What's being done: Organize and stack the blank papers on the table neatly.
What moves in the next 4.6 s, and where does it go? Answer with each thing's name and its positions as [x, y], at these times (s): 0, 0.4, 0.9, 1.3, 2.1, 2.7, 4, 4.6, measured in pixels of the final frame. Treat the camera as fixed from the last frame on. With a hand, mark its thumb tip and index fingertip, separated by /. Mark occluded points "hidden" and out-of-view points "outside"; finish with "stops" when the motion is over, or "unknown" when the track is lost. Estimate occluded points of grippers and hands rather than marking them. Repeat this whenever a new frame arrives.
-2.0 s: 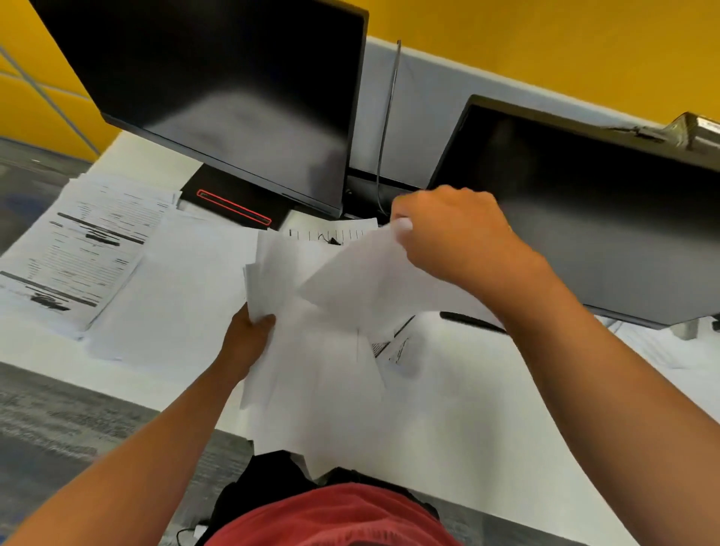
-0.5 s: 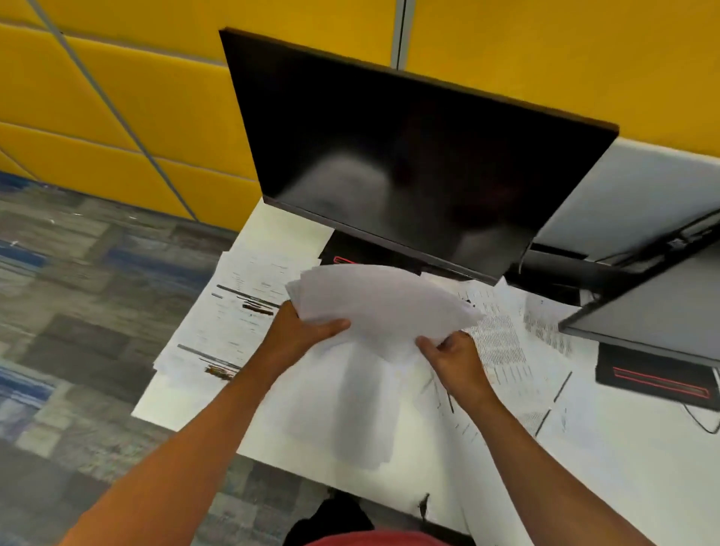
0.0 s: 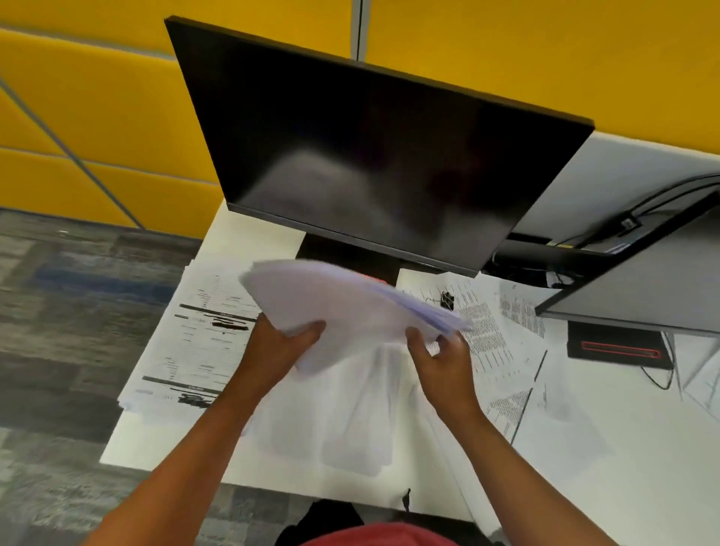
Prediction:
stack of blank white sheets: [343, 313] [336, 371] [316, 330] stops
bunch of mostly blank sheets: [703, 377] [703, 377] [703, 377] [703, 377] outside outside [695, 437] [653, 442]
left hand: [327, 324]/[308, 295] [305, 373]/[295, 338] [356, 357]/[343, 322] [617, 397]/[616, 382] outside outside/[684, 406] [701, 422]/[690, 408] [623, 420]/[617, 407]
right hand: [412, 340]/[412, 324] [390, 373]/[391, 359] [505, 424]/[502, 410] [624, 418]/[616, 404] outside outside outside outside

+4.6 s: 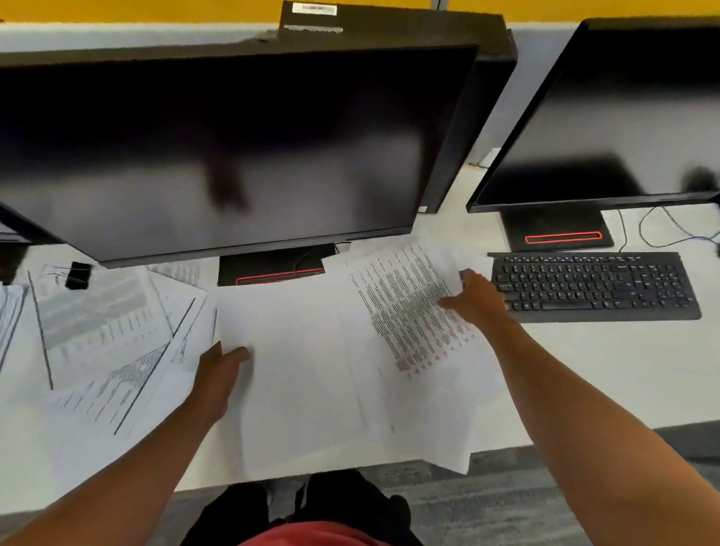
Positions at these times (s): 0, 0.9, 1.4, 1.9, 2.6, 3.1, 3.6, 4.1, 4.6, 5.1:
bunch of mostly blank sheets: [354, 360] [341, 358] [315, 366] [298, 370] [317, 362] [293, 367] [246, 332] [254, 375] [253, 391] [247, 387]
left hand: [250, 355]/[252, 341] [258, 344]/[261, 332] [251, 344]/[263, 342] [264, 350]/[263, 336] [275, 348]/[283, 333] [219, 344]/[224, 340] [207, 330]/[210, 351] [161, 351]/[191, 343] [181, 367]/[187, 371] [177, 365]/[200, 352]
right hand: [439, 300]/[458, 284] [382, 313]/[377, 291] [355, 318]/[352, 313] [385, 312]/[396, 299] [427, 265]/[431, 249] [391, 251]/[387, 254] [216, 223]/[216, 225] [262, 284]/[281, 290] [275, 259]/[258, 263] [241, 285]/[236, 282]

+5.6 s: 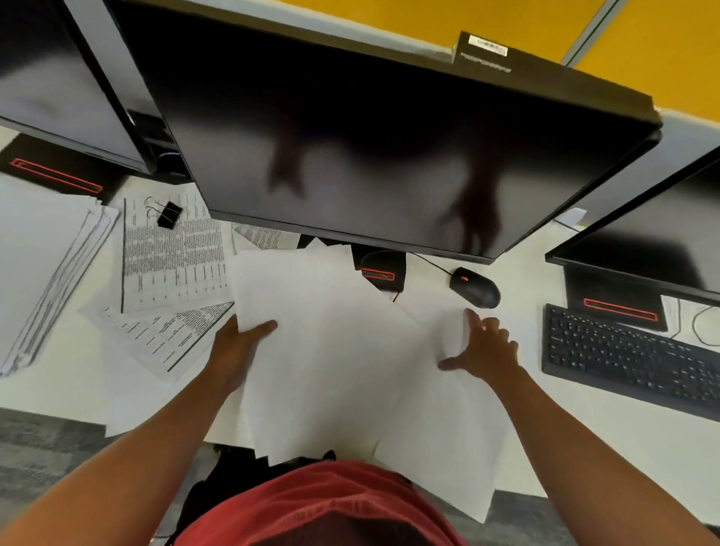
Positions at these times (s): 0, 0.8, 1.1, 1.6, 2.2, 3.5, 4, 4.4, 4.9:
bunch of mostly blank sheets: [321, 355] [334, 349] [325, 352] [319, 351] [322, 350] [314, 347] [314, 275] [342, 313] [344, 291]
left hand: [277, 325]/[270, 310] [295, 330]/[292, 319] [290, 333]/[290, 318] [290, 325]/[287, 312] [275, 329]/[270, 310] [282, 330]/[279, 315] [277, 285]/[256, 258] [302, 312]/[290, 299] [306, 304]/[287, 282]
right hand: [436, 367]/[469, 315] [456, 349]/[461, 323] [416, 315]/[409, 314] [349, 283]/[349, 263] [452, 349]/[459, 332] [360, 309]/[385, 290] [373, 296]/[373, 277] [364, 307]/[375, 297] [389, 309]/[397, 293]

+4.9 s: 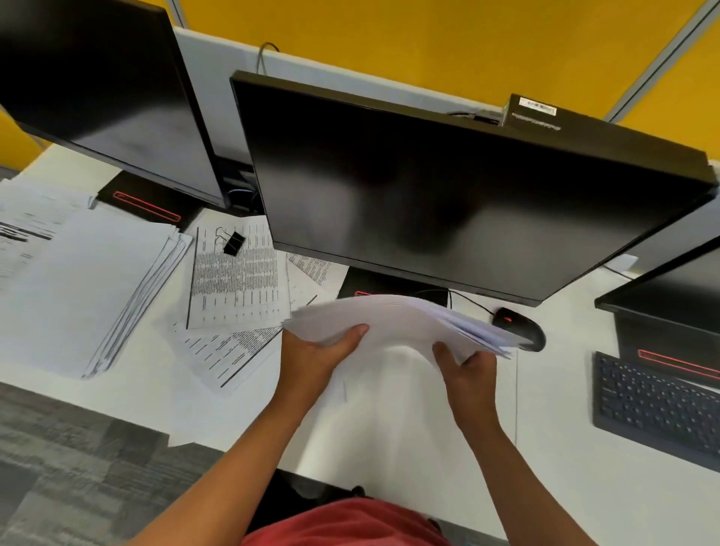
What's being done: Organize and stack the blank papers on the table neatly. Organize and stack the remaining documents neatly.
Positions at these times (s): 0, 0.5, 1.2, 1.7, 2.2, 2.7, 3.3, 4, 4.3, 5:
bunch of mostly blank sheets: [394, 323] [401, 317] [370, 291] [150, 327] [74, 286] stops
printed table sheets: [238, 287] [238, 287] [238, 287] [238, 287] [238, 287] [231, 309] [228, 337] [249, 345] [241, 361] [246, 387]
black binder clip: [233, 243] [233, 243] [233, 243] [233, 243] [233, 243] [233, 243] [238, 267] [359, 354] stops
left hand: [361, 333]/[346, 311] [357, 332]/[346, 315] [302, 339]/[300, 303] [70, 321]/[79, 308] [37, 278]/[27, 254] [176, 336]/[193, 296] [176, 365]/[197, 348] [208, 339]/[219, 290] [211, 352]/[210, 301] [221, 343]/[223, 330]
right hand: [436, 344]/[444, 328] [429, 349]/[436, 336] [396, 340]/[401, 315] [179, 331]/[192, 304] [97, 308]/[142, 285] [220, 379]/[248, 367] [235, 280]/[231, 252] [355, 352]/[377, 350] [290, 353]/[328, 353] [271, 357]/[302, 346]

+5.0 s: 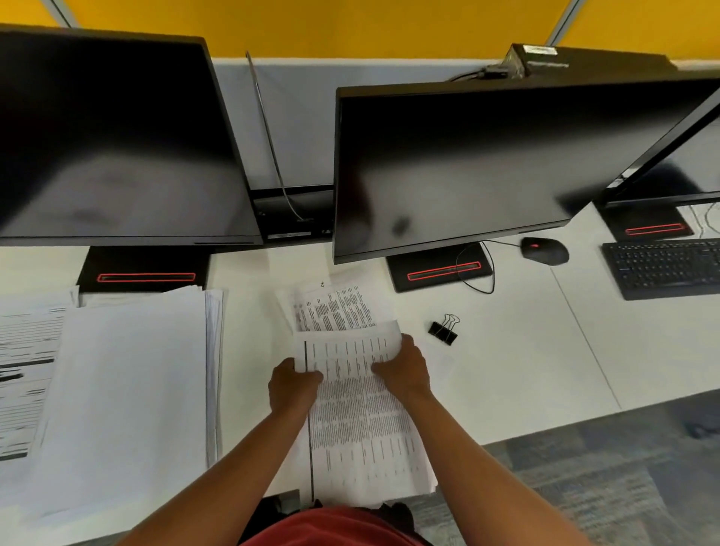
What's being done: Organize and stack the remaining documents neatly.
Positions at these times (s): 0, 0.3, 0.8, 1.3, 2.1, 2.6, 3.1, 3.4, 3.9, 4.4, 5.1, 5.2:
printed table sheets: [360, 405] [352, 384] [349, 380] [345, 394] [343, 405] [147, 434] [14, 422] outside stops
stack of forms with black marks: [25, 383] [25, 383] [25, 383] [25, 383] [25, 383] [25, 383] [25, 383] [28, 393] [41, 396] outside [20, 266] [57, 298]
left hand: [320, 377]/[312, 365] [306, 355]/[302, 352] [308, 340]/[308, 339] [332, 343]/[311, 326] [327, 374]/[319, 358] [164, 366]/[158, 342] outside outside outside outside outside outside
right hand: [375, 367]/[392, 344] [387, 345]/[387, 333] [383, 353]/[380, 350] [395, 368]/[416, 360] [392, 378]/[410, 341] [274, 368]/[266, 350] [172, 368]/[200, 328] outside outside outside outside [5, 308]/[21, 289]

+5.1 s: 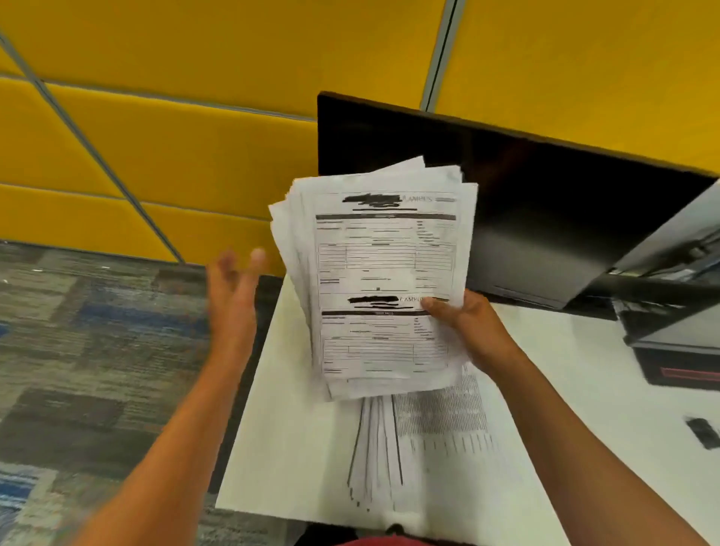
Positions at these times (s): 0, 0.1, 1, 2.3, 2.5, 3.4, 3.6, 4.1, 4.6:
stack of forms with black marks: [382, 281] [406, 314] [425, 425] [430, 430] [434, 435] [446, 323] [442, 332] [453, 353] [457, 333]
left hand: [259, 248]/[241, 247] [325, 275]/[331, 274] [431, 381]/[390, 383] [425, 385]/[416, 372] [421, 393]/[416, 376] [442, 340]/[419, 308] [439, 346]/[418, 316] [438, 350]/[414, 321] [440, 335]/[431, 309]
right hand: [424, 302]/[419, 288] [449, 326]/[442, 311] [468, 402]/[488, 396] [477, 356]/[497, 357] [493, 358]/[484, 357] [489, 350]/[494, 340] [499, 359]/[499, 333] [505, 363]/[500, 358] [510, 371]/[506, 341]

